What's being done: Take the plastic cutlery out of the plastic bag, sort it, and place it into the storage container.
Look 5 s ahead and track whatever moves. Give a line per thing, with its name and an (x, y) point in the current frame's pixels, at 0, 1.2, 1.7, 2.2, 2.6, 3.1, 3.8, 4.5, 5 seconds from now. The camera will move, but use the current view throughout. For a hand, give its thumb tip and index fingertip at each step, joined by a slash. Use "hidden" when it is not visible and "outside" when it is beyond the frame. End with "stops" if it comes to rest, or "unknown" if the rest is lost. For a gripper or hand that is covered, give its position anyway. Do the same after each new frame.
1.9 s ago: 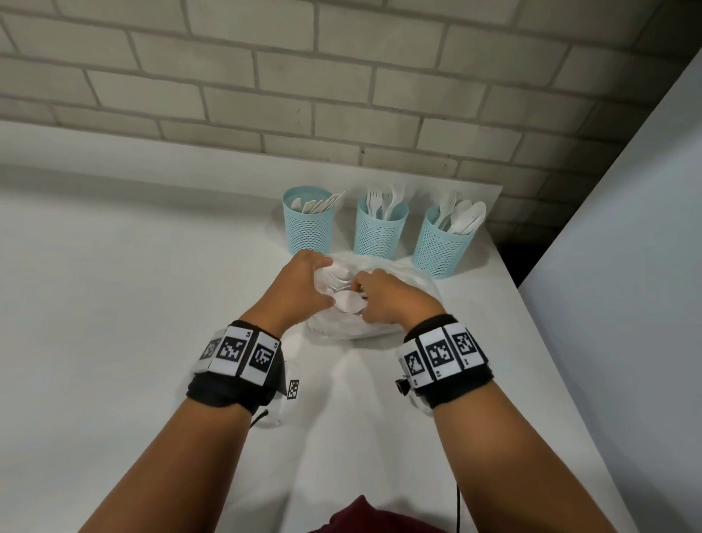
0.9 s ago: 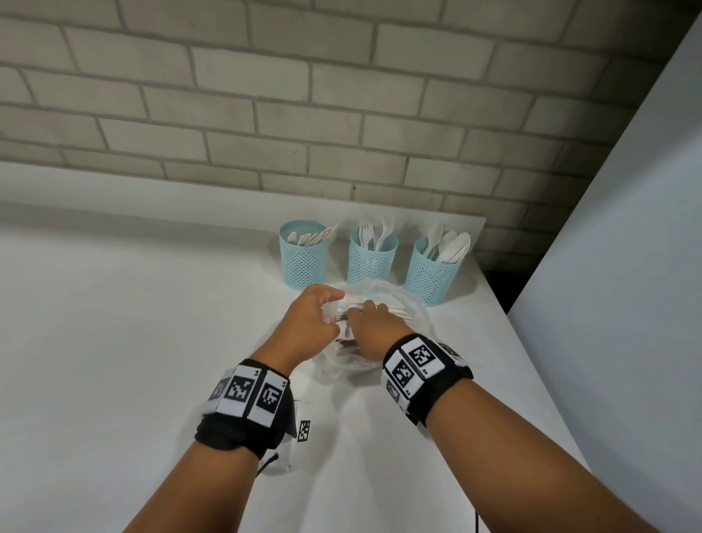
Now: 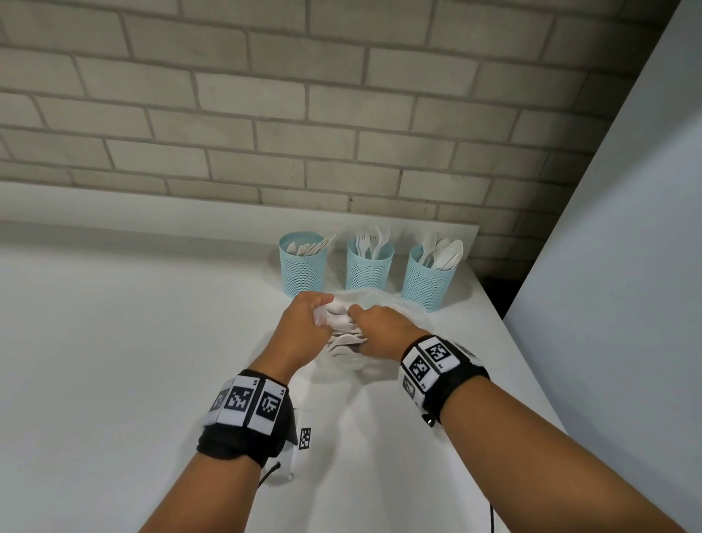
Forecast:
clear plastic bag of cutlery: (362, 330) (364, 308) (355, 318) stops
white plastic knife: hidden (375, 262) (377, 285) (381, 276) (373, 286) (357, 284) (344, 286) (333, 288) (343, 211)
white plastic fork: hidden hidden (393, 286) (399, 276) (391, 286) (377, 288) (369, 286) (356, 298) (314, 277)
pair of white plastic spoons: hidden (380, 243) (396, 270) (356, 271) (347, 292) (352, 295) (348, 283) (339, 293) (301, 269)
left hand: (324, 325)/(332, 293) (336, 295)/(332, 282) (385, 279)/(350, 270) (343, 261)/(353, 270) (347, 279)/(361, 289) (371, 296)/(382, 288) (363, 299)/(366, 298) (344, 307)/(346, 295) (307, 280)/(313, 277)
right hand: (351, 344)/(350, 317) (367, 265)/(357, 264) (374, 283)/(368, 287) (376, 263)/(368, 267) (369, 273)/(361, 282) (354, 270)/(336, 276) (351, 263)/(344, 274) (377, 247)/(360, 264) (370, 184)/(370, 186)

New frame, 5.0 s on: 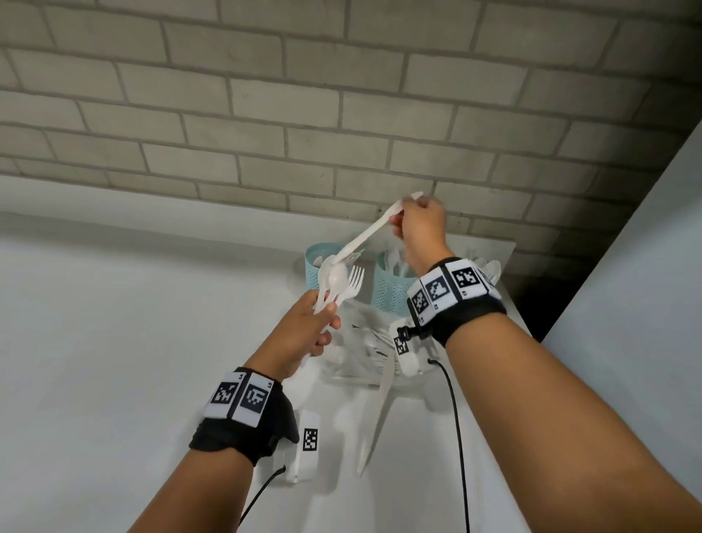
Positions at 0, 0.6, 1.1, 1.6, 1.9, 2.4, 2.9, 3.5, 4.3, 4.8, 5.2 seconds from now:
clear plastic bag of cutlery: (367, 349) (367, 349) (367, 349) (367, 349) (367, 349) (367, 349) (367, 349) (398, 352) (376, 365) (384, 349) (373, 356)
white plastic fork: (342, 297) (325, 290) (388, 297) (445, 241) (407, 265) hidden hidden hidden hidden hidden hidden
pair of white plastic spoons: (329, 288) (319, 292) (378, 291) (370, 295) (367, 291) (388, 301) (501, 251) hidden hidden hidden hidden
left hand: (335, 301)/(341, 297) (321, 289)/(330, 289) (380, 286)/(391, 291) (376, 287)/(381, 291) (374, 290)/(381, 289) (393, 295)/(401, 301) (374, 300)/(379, 302) (355, 338)/(357, 331) (336, 353)/(335, 311) (340, 354)/(343, 310) (337, 355)/(341, 310)
right hand: (406, 200)/(406, 202) (358, 220)/(363, 218) (400, 250)/(392, 267) (482, 214)/(469, 214) (419, 259)/(421, 252) (381, 270)/(384, 260) (538, 220)/(529, 220) (410, 278)/(422, 291) (362, 348)/(360, 331) (366, 363)/(364, 333) (370, 358)/(375, 350)

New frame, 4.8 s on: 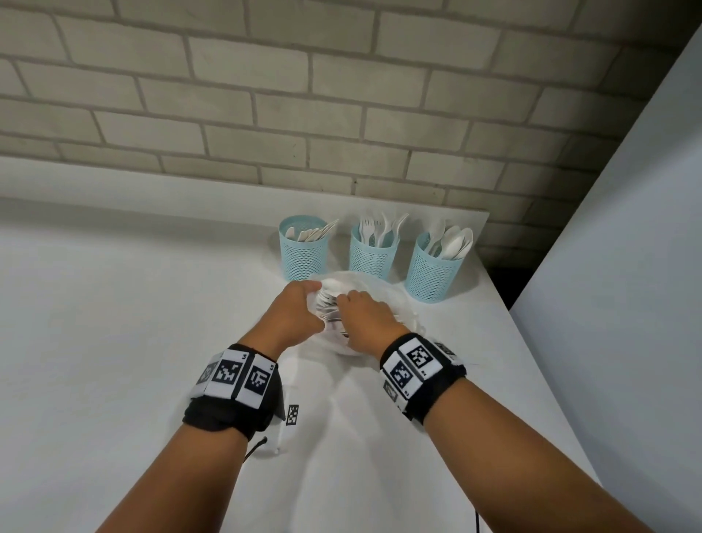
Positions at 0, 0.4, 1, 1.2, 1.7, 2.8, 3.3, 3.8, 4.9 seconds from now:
clear plastic bag of cutlery: (356, 313) (347, 320) (356, 321) (359, 320) (371, 310) stops
white plastic knife: hidden hidden (343, 280) (370, 256) (374, 257) (351, 270) (366, 256) (360, 216) hidden
pair of white plastic spoons: hidden hidden (367, 273) (381, 262) (354, 237) (343, 242) (356, 239) (313, 228) (329, 234)
pair of white plastic forks: hidden hidden hidden (392, 284) (387, 262) (357, 279) (363, 284) (322, 261) (332, 261)
left hand: (315, 323)/(317, 280) (312, 323)/(316, 280) (315, 310)/(313, 270) (325, 295)/(306, 262) (380, 261)/(388, 263) (363, 282)/(371, 280) (357, 272)/(373, 277) (315, 250)/(330, 258) (321, 248)/(337, 251)
right hand: (343, 331)/(340, 302) (346, 326)/(351, 318) (356, 295)/(358, 285) (368, 269)/(371, 263) (367, 245)/(363, 244) (360, 243)/(363, 231) (367, 231)/(366, 235) (389, 180)/(389, 176) (344, 200)/(336, 202)

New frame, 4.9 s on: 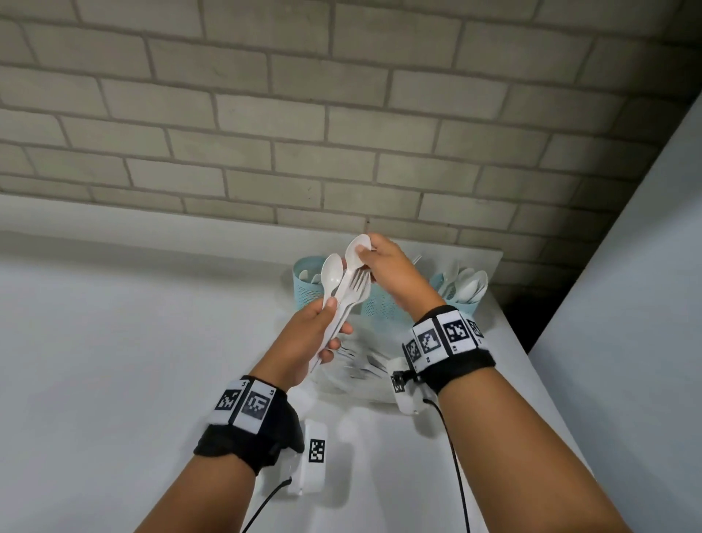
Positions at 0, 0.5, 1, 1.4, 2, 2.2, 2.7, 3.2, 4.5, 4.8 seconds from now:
clear plastic bag of cutlery: (364, 365) (364, 365) (364, 365) (364, 365) (364, 365) (364, 365) (364, 365) (364, 365) (378, 351) (385, 353)
pair of white plastic spoons: (342, 280) (372, 294) (482, 253) (471, 269) hidden hidden hidden hidden hidden hidden
pair of white plastic forks: (346, 308) (369, 339) (383, 320) (384, 318) (378, 315) (374, 314) (372, 323) (407, 279) hidden hidden
left hand: (334, 295)/(350, 297) (366, 321)/(378, 332) (383, 319)/(396, 324) (382, 317)/(396, 322) (377, 316)/(393, 318) (375, 317)/(388, 317) (375, 316)/(386, 314) (358, 302)/(356, 322) (328, 342)/(344, 306) (334, 346)/(351, 310)
right hand: (358, 246)/(350, 248) (364, 283)/(365, 278) (498, 234)/(512, 233) (482, 247)/(489, 247) (459, 261)/(460, 263) (451, 273)/(449, 270) (382, 273)/(371, 274) (423, 258)/(429, 247) (361, 361)/(362, 337) (371, 360)/(369, 338)

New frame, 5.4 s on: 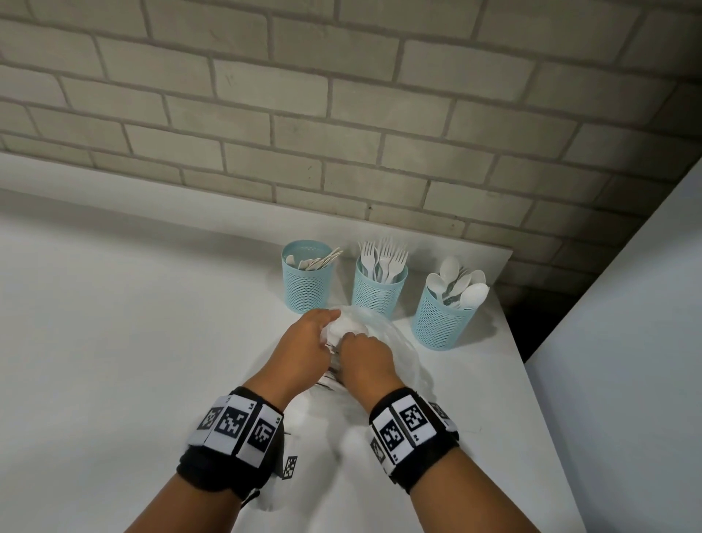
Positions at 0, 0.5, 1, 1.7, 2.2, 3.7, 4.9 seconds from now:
clear plastic bag of cutlery: (364, 352) (355, 363) (360, 373) (367, 373) stops
bunch of white plastic forks: hidden (348, 337) (386, 331) (359, 314) (359, 309) (373, 295) (401, 322)
white plastic spoon: hidden hidden (372, 303) (367, 285) (370, 289) (371, 290) (372, 313)
left hand: (318, 344)/(339, 307) (309, 334)/(326, 298) (328, 327)/(327, 294) (373, 317)/(390, 334) (373, 326)/(377, 326) (377, 293)/(388, 305) (374, 326)/(385, 330)
right hand: (346, 357)/(348, 341) (361, 355)/(357, 341) (364, 328)/(361, 326) (352, 291)/(336, 299) (368, 274)/(379, 257) (380, 282)/(389, 300) (405, 263)/(409, 267)

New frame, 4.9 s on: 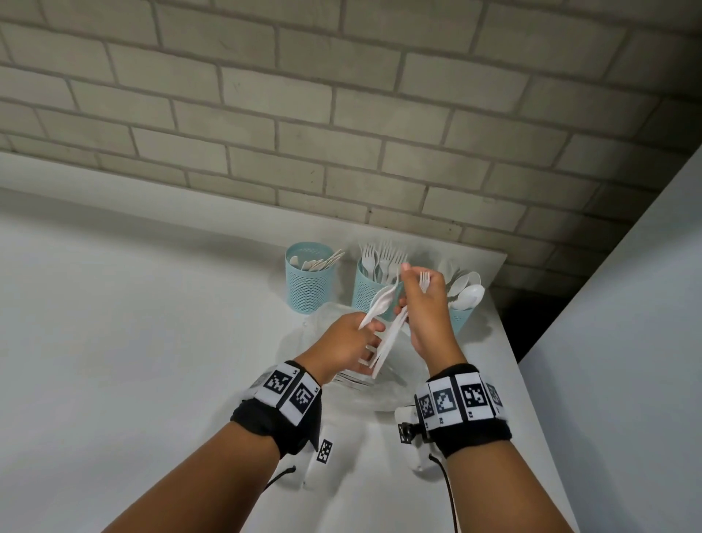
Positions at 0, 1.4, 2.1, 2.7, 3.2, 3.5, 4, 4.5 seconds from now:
clear plastic bag of cutlery: (367, 368) (367, 368) (367, 368) (359, 367) (353, 359) (352, 366) (348, 373) (348, 376)
white plastic spoon: (373, 312) (343, 281) (389, 276) (440, 294) hidden hidden hidden hidden
left hand: (375, 325)/(385, 329) (346, 284)/(356, 287) (358, 294)/(365, 296) (329, 337)/(319, 320) (319, 327)/(328, 301) (316, 334)/(329, 306) (305, 345)/(319, 313) (303, 337)/(319, 311)
right hand: (405, 265)/(409, 268) (394, 246)/(393, 241) (418, 237)/(406, 236) (453, 278)/(451, 274) (333, 368)/(341, 359) (333, 374)/(345, 347) (336, 369)/(338, 353) (343, 368)/(346, 362)

